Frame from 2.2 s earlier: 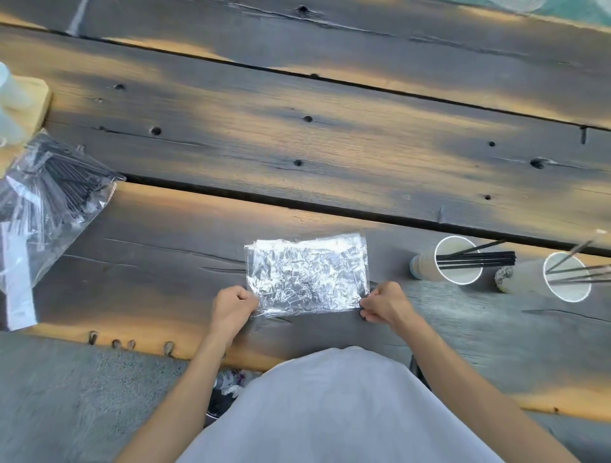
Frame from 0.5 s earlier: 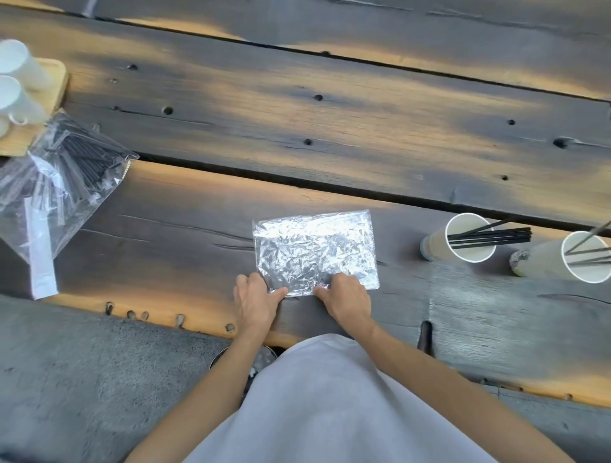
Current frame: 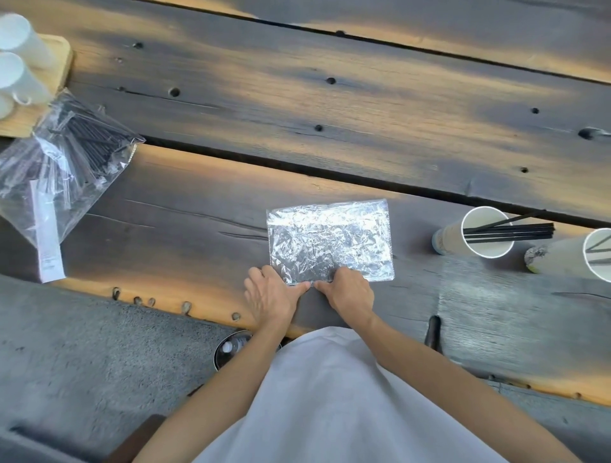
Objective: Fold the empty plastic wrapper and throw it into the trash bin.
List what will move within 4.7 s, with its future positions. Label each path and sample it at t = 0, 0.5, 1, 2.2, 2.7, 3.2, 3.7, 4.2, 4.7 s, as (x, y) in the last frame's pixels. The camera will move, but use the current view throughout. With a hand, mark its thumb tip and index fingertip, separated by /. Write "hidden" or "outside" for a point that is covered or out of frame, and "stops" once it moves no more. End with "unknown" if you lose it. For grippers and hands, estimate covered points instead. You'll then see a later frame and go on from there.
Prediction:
left hand: (311, 281)/(274, 278) (289, 280)/(266, 280) (286, 273)/(280, 276) (327, 233)/(316, 197) (319, 199)/(312, 199) (302, 199)/(295, 202) (279, 204)/(273, 206) (266, 205)/(260, 207) (266, 204)/(259, 207)
right hand: (317, 281)/(333, 288) (363, 278)/(377, 281) (387, 275)/(406, 285) (327, 200)/(332, 206) (324, 197)/(332, 205) (330, 201)/(334, 207) (352, 200)/(351, 206) (374, 197)/(379, 204) (389, 196)/(390, 200)

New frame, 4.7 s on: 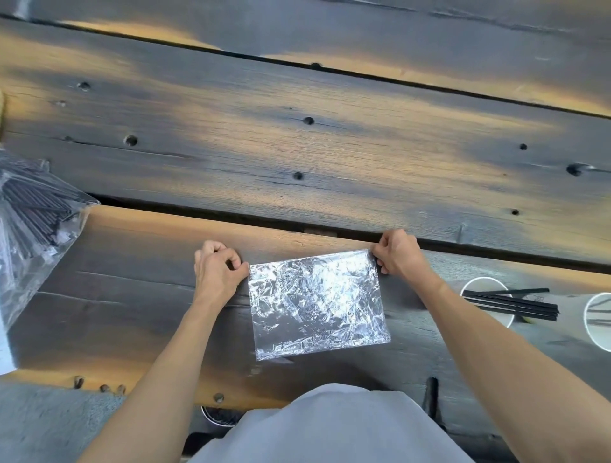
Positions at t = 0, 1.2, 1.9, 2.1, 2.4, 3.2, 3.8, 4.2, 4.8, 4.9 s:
empty clear plastic wrapper: (318, 304) (317, 270) (321, 264) (322, 265) (321, 273) (326, 295) stops
left hand: (246, 265)/(238, 274) (278, 268)/(277, 268) (281, 258)/(281, 260) (281, 263)/(279, 263) (270, 260)/(277, 260) (283, 273)/(282, 267) (288, 272)/(288, 265) (284, 271)/(292, 259) (301, 260)/(299, 266) (296, 262)/(295, 268)
right hand: (379, 250)/(380, 255) (374, 261)/(382, 275) (361, 262)/(362, 263) (361, 257)/(358, 256) (361, 251)/(354, 256) (361, 270)/(359, 264) (364, 269)/(365, 262) (321, 267)/(330, 271) (330, 262)/(332, 269) (334, 260)/(339, 267)

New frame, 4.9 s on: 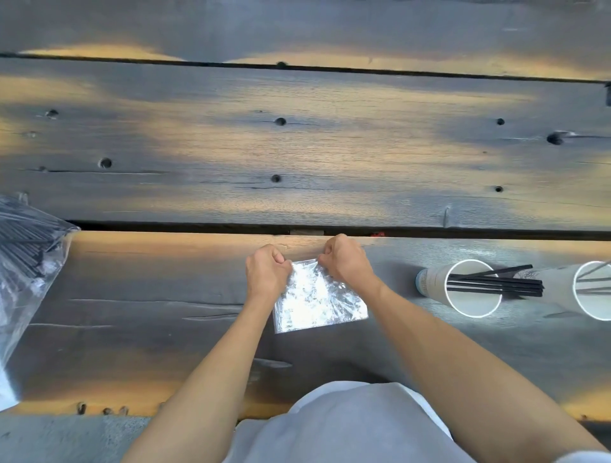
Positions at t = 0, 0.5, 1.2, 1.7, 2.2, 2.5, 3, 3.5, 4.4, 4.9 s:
empty clear plastic wrapper: (318, 295) (314, 295) (313, 294) (314, 293) (314, 294) (315, 297) (286, 306) (251, 432) (262, 445) (262, 410)
left hand: (283, 264)/(283, 271) (270, 266)/(270, 273) (261, 268)/(259, 272) (260, 266)/(256, 272) (278, 277)/(266, 266) (278, 281)/(271, 283) (240, 304)/(245, 307) outside outside (240, 447)/(243, 448)
right hand: (322, 258)/(328, 265) (351, 258)/(351, 264) (353, 260)/(357, 263) (359, 257)/(357, 264) (353, 262)/(358, 255) (346, 274)/(350, 251) (326, 288)/(333, 292) (291, 392)/(295, 402) (281, 416)/(281, 418) (281, 398)/(281, 399)

